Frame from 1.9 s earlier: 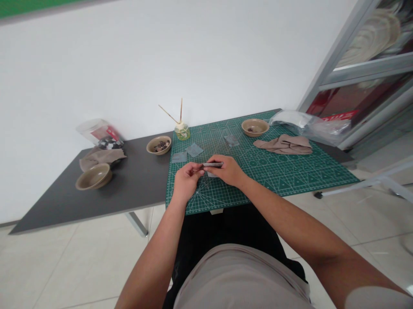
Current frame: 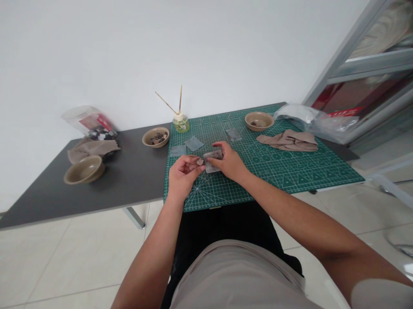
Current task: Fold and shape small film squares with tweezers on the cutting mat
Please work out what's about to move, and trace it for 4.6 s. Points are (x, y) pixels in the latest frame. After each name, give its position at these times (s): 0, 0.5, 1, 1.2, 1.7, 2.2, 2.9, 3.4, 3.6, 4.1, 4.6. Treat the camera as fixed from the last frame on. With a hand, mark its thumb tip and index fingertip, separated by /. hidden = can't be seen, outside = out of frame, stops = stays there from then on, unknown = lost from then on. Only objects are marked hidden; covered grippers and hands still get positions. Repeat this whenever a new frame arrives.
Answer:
brownish translucent film square: (212, 160) (206, 163) (213, 163) (213, 164) (211, 169) (211, 169) (210, 170) (209, 170) (211, 169) stops
left hand: (205, 167)/(197, 163) (201, 163)/(198, 170) (203, 165)/(205, 162) (210, 172)/(215, 161) (208, 173)/(209, 167) stops
right hand: (209, 159)/(213, 146) (202, 168)/(198, 160) (219, 157)/(218, 153) (218, 165)/(216, 163) (215, 171)/(212, 170) (214, 169)/(211, 170) (213, 171)/(210, 171) (213, 171)/(209, 170) (215, 168)/(212, 167) stops

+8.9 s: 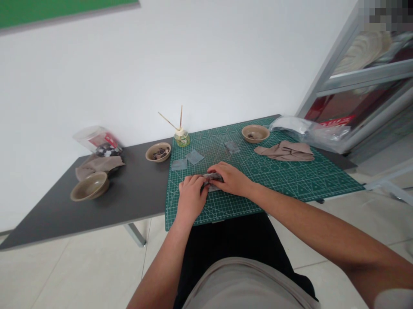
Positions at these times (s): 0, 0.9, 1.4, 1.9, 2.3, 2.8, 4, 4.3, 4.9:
brownish translucent film square: (212, 180) (213, 180) (212, 168) (210, 164) (214, 153) (207, 154) (213, 150) stops
clear film square: (194, 157) (194, 157) (194, 157) (194, 157) (194, 157) (194, 157) (192, 155) (190, 150) (207, 175)
left hand: (207, 185)/(209, 181) (207, 186)/(210, 176) (200, 183)/(200, 179) (200, 184)/(201, 180) (201, 184)/(201, 181) (201, 185)/(202, 182) (200, 184)/(201, 182) (196, 183)/(199, 177) (199, 180)/(200, 174)
right hand: (212, 181)/(208, 175) (216, 186)/(211, 174) (215, 169)/(216, 165) (215, 168)/(215, 167) (218, 157)/(215, 153) (206, 158)/(207, 153) (193, 162)/(196, 158) (196, 151)/(198, 150) (215, 173)/(216, 174)

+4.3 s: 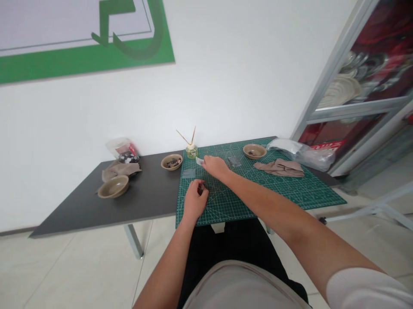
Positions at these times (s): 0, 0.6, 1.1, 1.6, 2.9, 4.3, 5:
clear film square: (200, 161) (214, 183) (214, 188) (221, 178) (212, 178) (216, 175) (210, 180)
left hand: (204, 189)/(206, 184) (206, 187)/(207, 182) (206, 187)/(207, 189) (207, 187)/(205, 186) (213, 184)/(211, 180) (211, 180)/(209, 179) (209, 182)/(209, 184)
right hand: (204, 163)/(205, 162) (220, 182)/(220, 183) (215, 190)/(216, 185) (222, 180)/(222, 178) (217, 177)/(210, 171) (219, 178)/(212, 170) (214, 185)/(205, 179)

